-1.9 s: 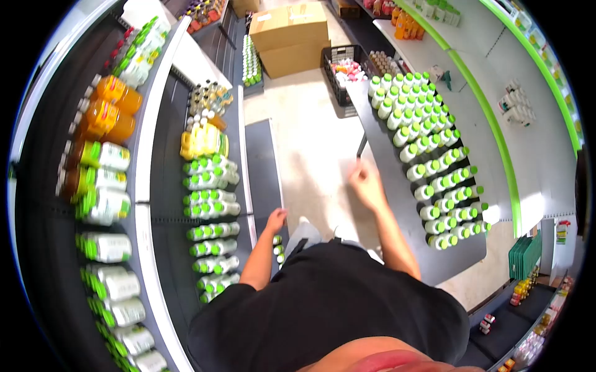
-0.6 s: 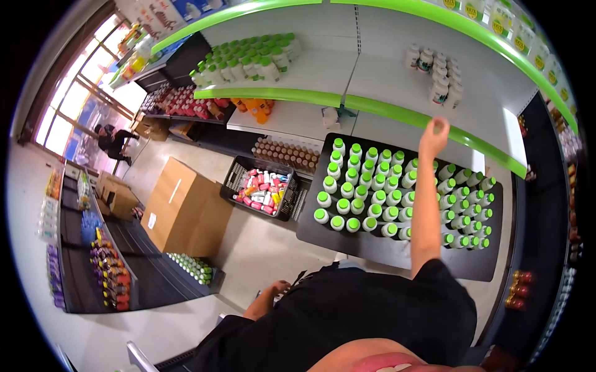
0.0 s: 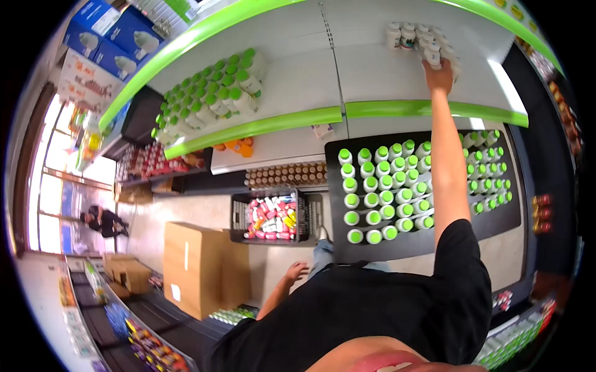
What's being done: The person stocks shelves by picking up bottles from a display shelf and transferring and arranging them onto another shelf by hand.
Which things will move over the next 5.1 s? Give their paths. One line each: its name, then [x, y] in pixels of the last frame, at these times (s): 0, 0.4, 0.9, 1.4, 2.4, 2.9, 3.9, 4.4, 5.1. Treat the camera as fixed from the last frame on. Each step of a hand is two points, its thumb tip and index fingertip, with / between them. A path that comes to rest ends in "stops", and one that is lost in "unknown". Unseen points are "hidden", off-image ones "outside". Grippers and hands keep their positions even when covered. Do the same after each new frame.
white bottle with white cap and teal label: [432, 56] [380, 69] [323, 84] [316, 227] [422, 361] [470, 358] [539, 305] [546, 266] hidden
left hand: [305, 263]/[308, 264] [291, 150]/[292, 147] [310, 94]/[305, 87] [304, 241]/[312, 221] outside [487, 362]/[488, 362] [552, 304]/[552, 305] [556, 257]/[554, 260] unknown
right hand: [423, 63]/[440, 59] [355, 63]/[378, 60] [294, 84]/[312, 77] [314, 232]/[325, 227] outside outside/[468, 364] [544, 314]/[543, 308] [556, 270]/[551, 269] unknown

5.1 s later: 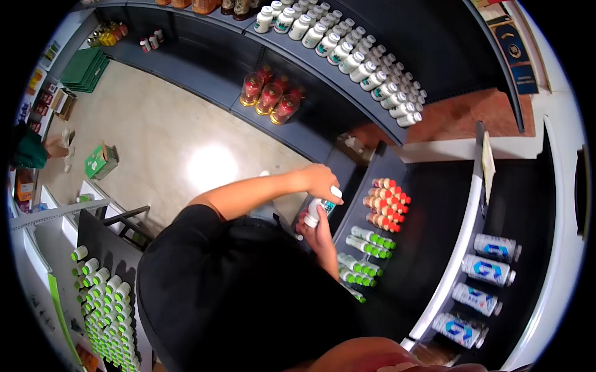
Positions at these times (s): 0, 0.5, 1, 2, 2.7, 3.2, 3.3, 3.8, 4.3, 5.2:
white bottle with white cap and teal label: [322, 207] [301, 103] [275, 67] [283, 23] [282, 23] [282, 23] [282, 23] [282, 23] hidden hidden
left hand: [341, 204]/[329, 194] [294, 88]/[295, 95] [265, 56]/[265, 61] [281, 33]/[277, 33] [237, 153]/[236, 157] [249, 212]/[249, 214] [269, 231]/[270, 233] [247, 207]/[245, 205] [308, 241]/[309, 238] [275, 273]/[276, 268]
right hand: [320, 205]/[306, 209] [305, 103]/[307, 102] [276, 64]/[282, 57] [278, 23]/[289, 15] [273, 92]/[272, 93] [279, 128]/[281, 129] [275, 132]/[277, 133] [258, 134]/[261, 133] [201, 206]/[203, 207] [221, 213]/[220, 207]

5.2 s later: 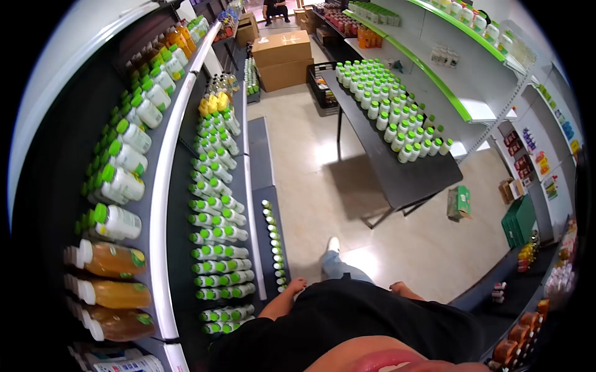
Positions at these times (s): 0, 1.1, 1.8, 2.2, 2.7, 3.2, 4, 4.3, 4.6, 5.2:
white bottle with white cap and teal label: hidden [435, 54] [435, 54] [435, 54] [436, 53] [431, 57] [344, 154] [325, 183] [353, 219] [343, 312]
left hand: [308, 278]/[309, 281] [285, 182]/[285, 185] [342, 118]/[343, 120] [383, 76]/[385, 76] [431, 53]/[430, 45] [429, 57]/[432, 52] [345, 136]/[351, 148] [330, 168]/[329, 182] [368, 211]/[354, 227] [350, 327]/[341, 326]
right hand: [385, 286]/[386, 287] [368, 192]/[367, 196] [352, 115]/[351, 115] [402, 69]/[402, 70] [431, 50]/[440, 54] [426, 49]/[434, 54] [346, 169]/[344, 162] [322, 203]/[333, 195] [340, 235]/[352, 224] [349, 297]/[348, 303]

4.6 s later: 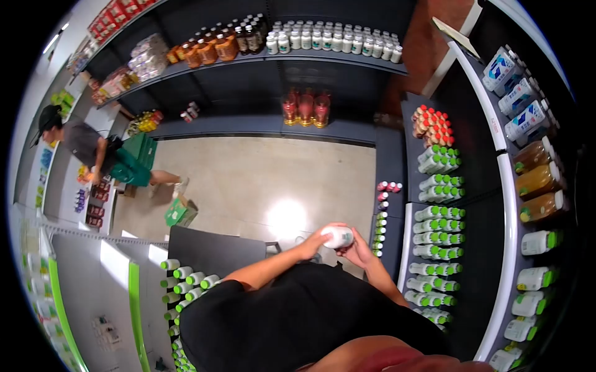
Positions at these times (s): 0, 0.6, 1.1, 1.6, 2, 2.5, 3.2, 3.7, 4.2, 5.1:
white bottle with white cap and teal label: [337, 237] [370, 160] [339, 84] [319, 76] [311, 60] [301, 46] [293, 41] stops
left hand: [331, 233]/[345, 226] [372, 141]/[377, 147] [335, 70]/[334, 67] [310, 65]/[311, 70] [308, 53]/[304, 49] [308, 40]/[301, 36] [298, 36]/[289, 39] [297, 38]/[297, 45] [302, 45]/[297, 47] [301, 48]/[295, 49]
right hand: [354, 227]/[337, 234] [364, 169]/[364, 165] [338, 76]/[332, 77] [319, 64]/[317, 68] [314, 53]/[310, 59] [302, 42]/[298, 47] [296, 31]/[295, 36] [297, 31]/[292, 29] [295, 32]/[288, 33] [294, 32]/[288, 31]

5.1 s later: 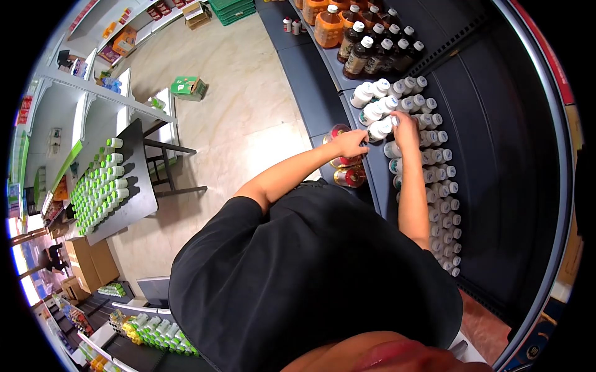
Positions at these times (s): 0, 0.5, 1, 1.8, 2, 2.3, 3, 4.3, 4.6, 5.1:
left hand: [367, 150]/[365, 140] [258, 181]/[254, 182] [255, 237]/[255, 235] [183, 233]/[185, 231] [162, 249]/[163, 247] [191, 264]/[195, 263] [137, 273]/[140, 271] [48, 163]/[44, 162] [51, 158]/[49, 154] [53, 168]/[52, 164]
right hand: [395, 126]/[392, 113] [313, 143]/[311, 135] [296, 166]/[298, 165] [200, 163]/[201, 165] [170, 180]/[172, 180] [161, 194]/[164, 192] [151, 204]/[156, 203] [136, 243]/[143, 240] [136, 258]/[140, 258] [55, 183]/[55, 180]

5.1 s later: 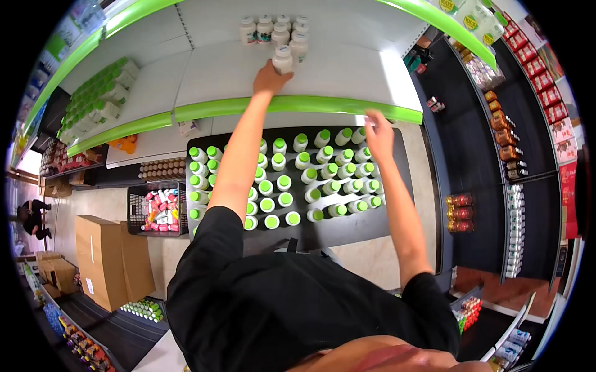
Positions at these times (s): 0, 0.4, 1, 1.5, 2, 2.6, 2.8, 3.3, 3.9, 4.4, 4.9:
white bottle with white cap and teal label: [282, 60] [283, 59] [345, 176] [412, 256] [444, 305] [474, 292] [481, 294] [488, 289] [505, 247] [513, 225] [514, 215]
left hand: [292, 75]/[276, 65] [287, 74]/[276, 63] [349, 192]/[351, 167] [423, 265]/[424, 253] [457, 308]/[460, 306] [487, 287]/[485, 289] [492, 287]/[489, 290] [495, 290]/[496, 285] [509, 249]/[510, 243] [514, 229]/[515, 221] [517, 222]/[516, 212]
right hand: [367, 121]/[368, 113] [276, 62]/[283, 50] [370, 177]/[359, 173] [431, 262]/[420, 257] [450, 309]/[447, 302] [478, 299]/[474, 293] [485, 302]/[481, 297] [491, 292]/[488, 290] [510, 249]/[510, 247] [517, 226]/[519, 224] [517, 216]/[520, 214]

